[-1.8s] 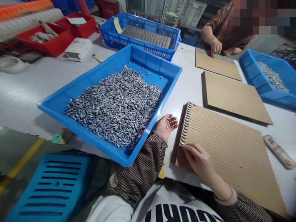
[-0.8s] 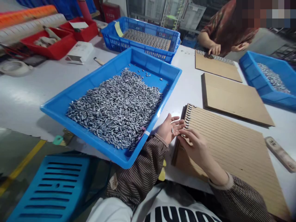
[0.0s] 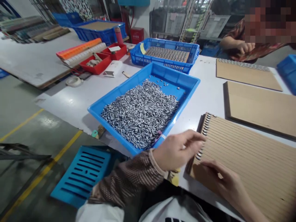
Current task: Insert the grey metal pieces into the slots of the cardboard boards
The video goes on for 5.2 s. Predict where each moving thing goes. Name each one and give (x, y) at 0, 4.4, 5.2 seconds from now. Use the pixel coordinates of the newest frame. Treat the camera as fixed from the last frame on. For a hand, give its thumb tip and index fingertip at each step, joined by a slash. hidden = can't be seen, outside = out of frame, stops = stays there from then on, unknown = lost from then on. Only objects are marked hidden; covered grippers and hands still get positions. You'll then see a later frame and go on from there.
right hand: (208, 170)/(203, 166) (209, 169)/(202, 159) (210, 177)/(203, 171)

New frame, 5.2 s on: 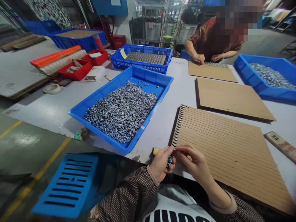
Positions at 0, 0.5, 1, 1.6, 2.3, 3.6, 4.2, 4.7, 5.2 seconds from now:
handful of grey metal pieces: (170, 162) (167, 159) (163, 168) (168, 171) (166, 165) (167, 173) (162, 165) (158, 168) (158, 167)
grey oval metal piece: hidden (172, 156) (173, 146) (172, 149) (172, 149) (172, 149) (172, 149) hidden hidden
grey oval metal piece: hidden hidden hidden hidden hidden hidden (171, 162) (172, 154) (172, 155)
left hand: (173, 145)/(174, 153) (176, 154)/(175, 160) (165, 156)/(165, 157) (169, 161)/(172, 158) (174, 160)/(173, 165) (166, 161)/(168, 160) (171, 160)/(169, 165) (158, 155)/(159, 157) (161, 156)/(165, 158)
right hand: (179, 154)/(175, 151) (180, 161)/(175, 158) (178, 152)/(173, 150) (179, 156)/(175, 152) (179, 168)/(175, 165) (176, 162)/(171, 157) (176, 167)/(173, 167) (177, 160)/(171, 157) (178, 160)/(171, 158)

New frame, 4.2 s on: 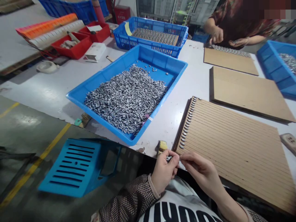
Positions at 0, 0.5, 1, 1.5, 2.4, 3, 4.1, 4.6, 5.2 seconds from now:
handful of grey metal pieces: (169, 159) (165, 162) (165, 162) (180, 139) (182, 95) (187, 92) (196, 94) (193, 92) (193, 93)
grey oval metal piece: (179, 157) (179, 149) (179, 149) hidden hidden hidden hidden hidden hidden
grey oval metal piece: hidden hidden hidden (193, 141) (201, 98) (198, 95) hidden (204, 88) (204, 88)
grey oval metal piece: hidden hidden hidden hidden hidden hidden (204, 92) (204, 96) (198, 98)
left hand: (180, 156)/(177, 160) (166, 149)/(166, 151) (169, 150)/(172, 153) (193, 139)/(188, 140) (187, 87)/(186, 89) (192, 86)/(191, 85) (207, 89)/(202, 93) (200, 84)/(197, 89) (200, 83)/(198, 88)
right hand: (185, 163)/(181, 162) (185, 155)/(178, 152) (185, 155)/(178, 153) (197, 145)/(192, 143) (204, 100)/(200, 101) (200, 99)/(195, 100) (208, 91)/(204, 93) (210, 95)/(206, 97) (203, 98)/(199, 99)

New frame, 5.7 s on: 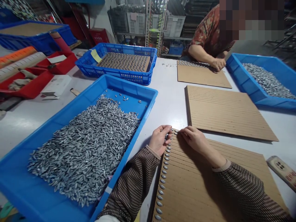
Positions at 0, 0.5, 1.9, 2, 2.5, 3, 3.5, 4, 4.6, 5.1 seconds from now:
handful of grey metal pieces: (166, 137) (168, 138) (173, 140) (174, 142) (178, 147) (181, 152) (181, 149) (179, 148) (187, 157) (191, 157)
grey oval metal piece: hidden hidden hidden hidden hidden (187, 141) (190, 135) stops
left hand: (172, 127)/(170, 128) (174, 129)/(174, 128) (177, 129)/(180, 131) (178, 130)/(182, 132) (184, 134)/(184, 137) (190, 144)/(190, 146) (185, 138)/(182, 141) (181, 139)/(186, 139) (194, 151)/(195, 144) (201, 150)/(195, 153)
right hand: (182, 133)/(179, 133) (183, 133)/(180, 134) (189, 135)/(185, 134) (188, 136)/(184, 135) (186, 138)/(183, 138) (195, 147)/(187, 142) (196, 137)/(192, 137) (195, 137)/(190, 136) (193, 148)/(187, 148) (203, 152)/(199, 152)

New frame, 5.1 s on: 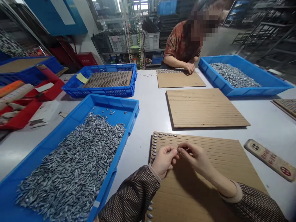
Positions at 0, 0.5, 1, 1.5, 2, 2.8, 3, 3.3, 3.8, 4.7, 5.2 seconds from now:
handful of grey metal pieces: (173, 157) (175, 154) (171, 159) (170, 157) (170, 162) (169, 156) (173, 163) (174, 163) (172, 163) (170, 162) (170, 157)
grey oval metal piece: (178, 150) (183, 142) (180, 135) stops
grey oval metal piece: hidden hidden hidden hidden hidden (185, 143) (185, 137) stops
grey oval metal piece: hidden hidden hidden hidden hidden hidden hidden hidden hidden (179, 154) (193, 137)
left hand: (179, 149)/(177, 153) (179, 148)/(179, 147) (176, 148)/(177, 153) (171, 145)/(177, 150) (172, 145)/(175, 156) (175, 147)/(177, 150) (176, 152)/(179, 156) (176, 154)/(180, 155) (178, 156)/(180, 155) (182, 155)/(179, 155) (173, 147)/(176, 149)
right hand: (181, 150)/(179, 151) (187, 142)/(184, 142) (182, 136)/(179, 138) (181, 142)/(177, 141) (179, 159)/(169, 154) (188, 144)/(185, 144) (189, 138)/(187, 139) (187, 137)/(184, 139) (188, 137)/(183, 138) (184, 158)/(179, 157) (196, 138)/(194, 140)

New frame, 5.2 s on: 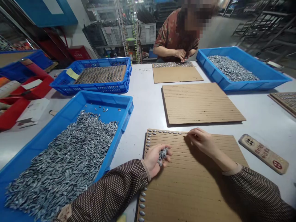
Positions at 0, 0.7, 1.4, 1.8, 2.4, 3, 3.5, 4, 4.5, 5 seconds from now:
handful of grey metal pieces: (163, 155) (166, 159) (165, 159) (163, 156) (164, 158) (166, 159) (166, 158) (164, 156) (166, 160) (168, 160)
grey oval metal piece: hidden hidden (170, 153) (181, 143) (190, 133) stops
grey oval metal piece: hidden hidden hidden hidden hidden (174, 153) (175, 152) (191, 139) (196, 133) (196, 134)
left hand: (167, 145)/(169, 147) (169, 152)/(171, 150) (169, 152)/(172, 149) (166, 145)/(170, 146) (168, 149)/(169, 151) (172, 152)/(173, 152) (176, 155)/(171, 152) (169, 146)/(172, 148) (170, 152)/(173, 153) (174, 152)/(176, 153)
right hand: (190, 136)/(188, 137) (188, 135)/(184, 136) (171, 154)/(169, 154) (185, 144)/(185, 143) (192, 134)/(189, 135) (192, 134)/(189, 135) (177, 154)/(175, 155) (194, 143)/(189, 143) (199, 135)/(194, 136) (189, 148)/(184, 144)

